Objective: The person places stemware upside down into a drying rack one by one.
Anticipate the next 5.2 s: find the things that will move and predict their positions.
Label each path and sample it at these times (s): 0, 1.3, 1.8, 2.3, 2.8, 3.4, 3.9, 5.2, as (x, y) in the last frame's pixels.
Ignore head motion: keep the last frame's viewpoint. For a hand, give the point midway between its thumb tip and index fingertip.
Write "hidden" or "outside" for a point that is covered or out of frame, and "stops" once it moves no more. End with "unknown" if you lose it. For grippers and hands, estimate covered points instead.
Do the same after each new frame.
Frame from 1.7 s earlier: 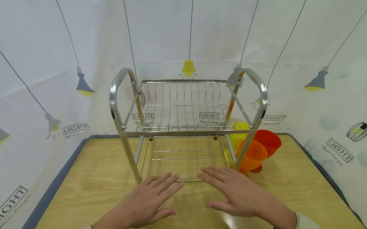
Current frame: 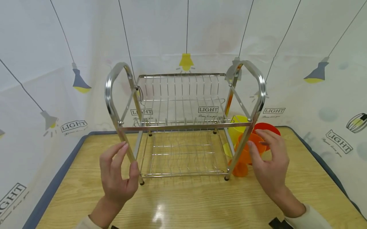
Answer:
orange plastic goblet: (247, 155) (247, 155) (246, 152) (246, 151) (248, 150) (252, 148) (257, 147) (248, 156)
left hand: (134, 153) (129, 139) (132, 139) (132, 142) stops
right hand: (249, 136) (251, 143) (250, 146) (248, 146) (249, 144) (255, 142) (261, 143) (252, 151)

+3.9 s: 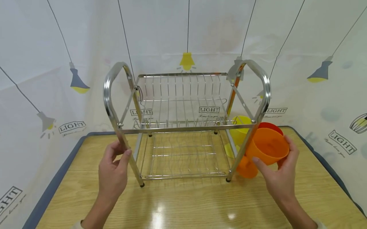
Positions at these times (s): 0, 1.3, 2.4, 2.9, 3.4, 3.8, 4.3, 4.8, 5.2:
orange plastic goblet: (264, 151) (253, 160) (230, 167) (220, 169) (217, 169) (215, 165) (211, 164) stops
right hand: (265, 145) (256, 152) (232, 156) (223, 159) (220, 160) (217, 157) (212, 156) stops

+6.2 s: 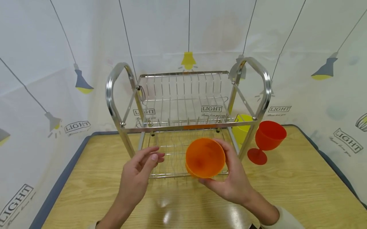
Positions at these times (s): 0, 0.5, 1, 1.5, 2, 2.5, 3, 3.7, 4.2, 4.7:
orange plastic goblet: (205, 158) (202, 161) (195, 165) (194, 165) (192, 166) (192, 163) (194, 165) (196, 164) stops
left hand: (161, 149) (177, 155) (184, 157) (187, 158) (186, 156) (187, 158) (191, 163) (194, 167) stops
right hand: (205, 157) (204, 161) (199, 168) (199, 171) (201, 179) (204, 163) (204, 159) (199, 162) stops

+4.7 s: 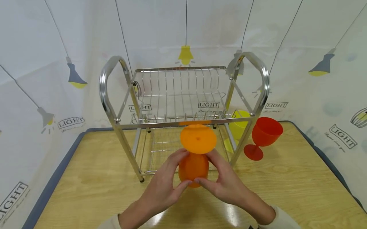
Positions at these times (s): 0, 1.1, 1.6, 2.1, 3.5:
orange plastic goblet: (194, 158) (205, 158) (219, 115) (224, 74) (215, 78)
left hand: (191, 164) (159, 151) (137, 141) (122, 136) (130, 133)
right hand: (194, 160) (205, 162) (222, 129) (221, 81) (214, 81)

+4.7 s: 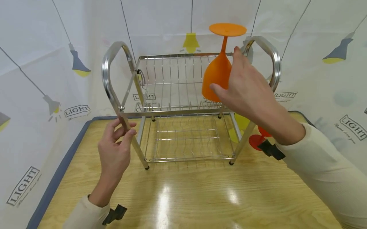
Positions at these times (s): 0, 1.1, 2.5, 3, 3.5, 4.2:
red plastic goblet: (263, 132) (263, 132) (263, 132) (263, 132) (273, 127) (274, 128)
right hand: (223, 69) (240, 83) (271, 111) (280, 117) (277, 119) (273, 120)

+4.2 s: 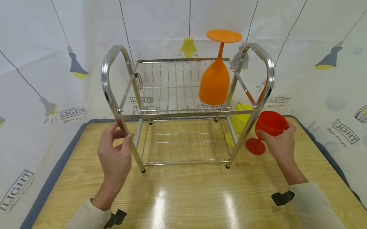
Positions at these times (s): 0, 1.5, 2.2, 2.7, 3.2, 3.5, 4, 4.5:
red plastic goblet: (268, 129) (281, 133) (270, 138) (255, 144) (234, 148) (224, 146) (218, 145) (217, 148)
right hand: (269, 124) (277, 127) (270, 133) (255, 137) (234, 142) (224, 142) (217, 143) (214, 149)

